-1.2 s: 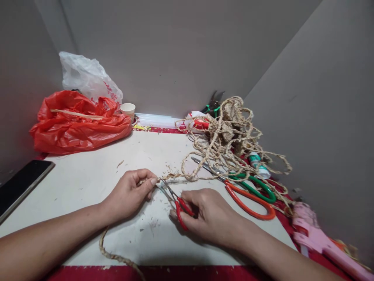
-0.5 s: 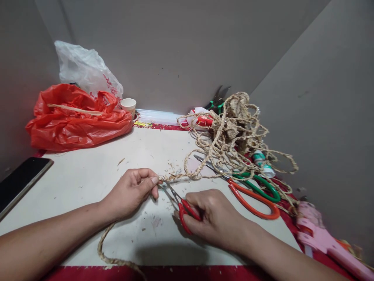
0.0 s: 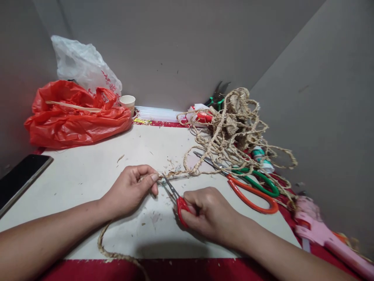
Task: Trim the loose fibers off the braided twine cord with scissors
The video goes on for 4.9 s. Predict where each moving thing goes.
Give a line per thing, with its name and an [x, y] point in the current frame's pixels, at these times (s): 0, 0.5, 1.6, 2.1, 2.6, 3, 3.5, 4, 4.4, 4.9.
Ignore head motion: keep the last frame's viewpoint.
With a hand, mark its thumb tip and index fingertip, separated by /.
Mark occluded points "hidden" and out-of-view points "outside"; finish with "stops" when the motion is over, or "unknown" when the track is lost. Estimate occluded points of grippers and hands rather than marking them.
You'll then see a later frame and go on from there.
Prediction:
small red-handled scissors: [178, 200] [181, 199] [193, 169] [203, 160] [202, 159] [202, 158] [178, 191] stops
braided twine cord: [160, 176] [161, 176] [160, 176] [173, 200] [169, 191] [159, 175] [157, 171] [158, 178] [158, 179] [159, 183]
left hand: [161, 175]/[159, 187] [161, 176]/[161, 187] [161, 176]/[159, 185] [175, 198]/[174, 214] [170, 192]/[169, 196] [161, 178]/[160, 180] [156, 175]/[157, 174] [159, 180]/[158, 177] [159, 180]/[158, 178] [159, 185]/[157, 182]
right hand: [185, 211]/[197, 219] [184, 208]/[198, 213] [189, 176]/[186, 187] [199, 163]/[193, 170] [199, 160]/[193, 167] [201, 165]/[184, 176] [182, 201]/[196, 209] [181, 199]/[190, 204] [178, 198]/[187, 200] [176, 201]/[188, 204]

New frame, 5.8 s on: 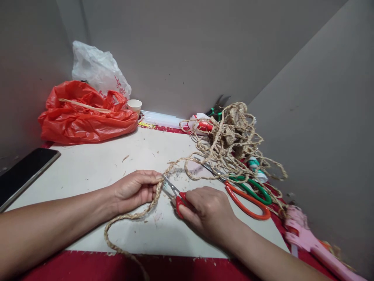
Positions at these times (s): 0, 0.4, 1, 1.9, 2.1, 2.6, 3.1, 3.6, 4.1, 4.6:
small red-handled scissors: [178, 196] [179, 195] [172, 193] [166, 200] [168, 200] [201, 180] [212, 186] [195, 198] [198, 185] [195, 248]
braided twine cord: [161, 180] [163, 181] [157, 187] [150, 196] [150, 196] [158, 201] [174, 219] [175, 232] [167, 206] [163, 194]
left hand: [165, 182]/[162, 182] [165, 185]/[162, 184] [159, 190]/[154, 188] [153, 196]/[149, 197] [154, 197]/[149, 197] [161, 210]/[156, 206] [170, 220]/[171, 215] [180, 236]/[172, 229] [168, 214]/[170, 211] [160, 202]/[165, 192]
right hand: [181, 200]/[190, 210] [181, 201]/[190, 212] [176, 200]/[183, 209] [168, 209]/[176, 209] [170, 210]/[179, 217] [193, 185]/[190, 196] [204, 188]/[192, 191] [191, 205]/[180, 209] [195, 191]/[179, 194] [197, 265]/[200, 279]

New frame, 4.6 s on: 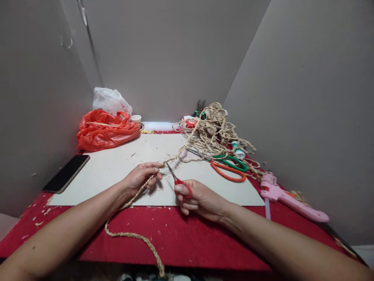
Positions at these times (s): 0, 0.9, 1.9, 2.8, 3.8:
small red-handled scissors: [177, 181] [178, 184] [179, 182] [186, 180] [178, 182]
left hand: [159, 170]/[163, 166] [166, 173]/[164, 169] [167, 174]/[164, 170] [162, 169]/[160, 165] [167, 174]/[164, 169]
right hand: [177, 185]/[183, 198] [181, 186]/[185, 205] [183, 180]/[195, 201] [189, 181]/[197, 201] [180, 183]/[194, 199]

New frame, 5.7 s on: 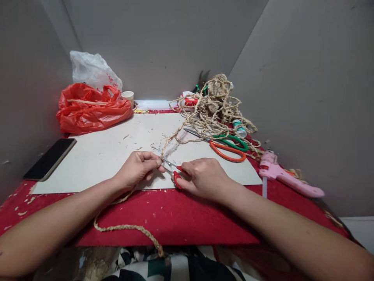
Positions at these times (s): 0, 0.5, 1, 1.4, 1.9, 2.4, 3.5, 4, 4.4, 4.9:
small red-handled scissors: [175, 169] [175, 172] [173, 170] [173, 169] [174, 170] [180, 161] [175, 167] [174, 168] [174, 169] [187, 154]
left hand: [164, 163]/[164, 168] [165, 162]/[165, 171] [166, 164]/[166, 172] [165, 163]/[165, 170] [165, 164]/[165, 168] [160, 159]/[163, 155] [158, 160]/[160, 156] [159, 160]/[159, 158] [162, 164]/[159, 161] [159, 161]/[158, 158]
right hand: [178, 176]/[186, 176] [177, 178]/[186, 179] [175, 177]/[185, 178] [176, 177]/[184, 180] [177, 177]/[186, 182] [179, 167]/[191, 178] [176, 174]/[184, 175] [177, 175]/[185, 177] [176, 176]/[185, 178] [181, 158]/[196, 168]

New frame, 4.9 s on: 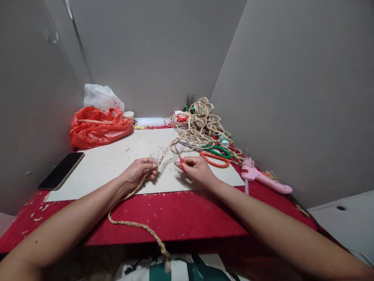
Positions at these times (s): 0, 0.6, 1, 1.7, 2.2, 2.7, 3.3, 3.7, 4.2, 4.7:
small red-handled scissors: [181, 160] [169, 137] [166, 127] [175, 118] [178, 120] [164, 125] [182, 140] [169, 162] [168, 167] [180, 149]
braided twine cord: [158, 164] [160, 164] [156, 156] [153, 157] [161, 161] [157, 159] [154, 159] [155, 158] [153, 159] [151, 155]
left hand: [158, 167]/[157, 164] [163, 160]/[161, 169] [156, 154]/[158, 163] [154, 154]/[159, 163] [163, 159]/[164, 170] [159, 162]/[160, 164] [155, 161]/[155, 162] [155, 159]/[156, 159] [156, 162]/[155, 162] [152, 159]/[153, 157]
right hand: [176, 163]/[188, 172] [169, 124]/[166, 140] [166, 113]/[163, 129] [180, 108]/[176, 121] [180, 110]/[175, 123] [162, 114]/[159, 130] [172, 142]/[180, 150] [171, 168]/[178, 170] [170, 171]/[177, 170] [172, 147]/[181, 157]

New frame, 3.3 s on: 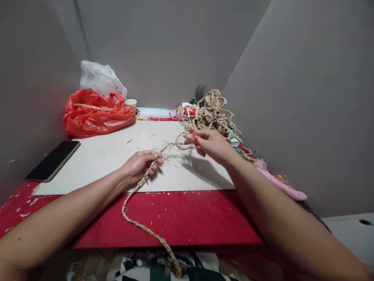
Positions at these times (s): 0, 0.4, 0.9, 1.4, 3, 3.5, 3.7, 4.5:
small red-handled scissors: [194, 134] [175, 159] [173, 163] [190, 145] [202, 135] [203, 132] [204, 130] [208, 129]
braided twine cord: [159, 155] [160, 153] [159, 155] [156, 150] [152, 157] [175, 155] [176, 156] [173, 164]
left hand: [160, 157]/[160, 158] [160, 155]/[162, 155] [161, 157]/[161, 158] [157, 154]/[159, 152] [90, 163]/[92, 152] [174, 161]/[174, 158] [176, 159]/[173, 159] [172, 171]/[173, 168]
right hand: [183, 136]/[190, 146] [177, 166]/[185, 168] [175, 168]/[182, 167] [182, 142]/[191, 154] [201, 126]/[197, 132] [201, 126]/[195, 132] [201, 124]/[193, 131] [203, 126]/[202, 136]

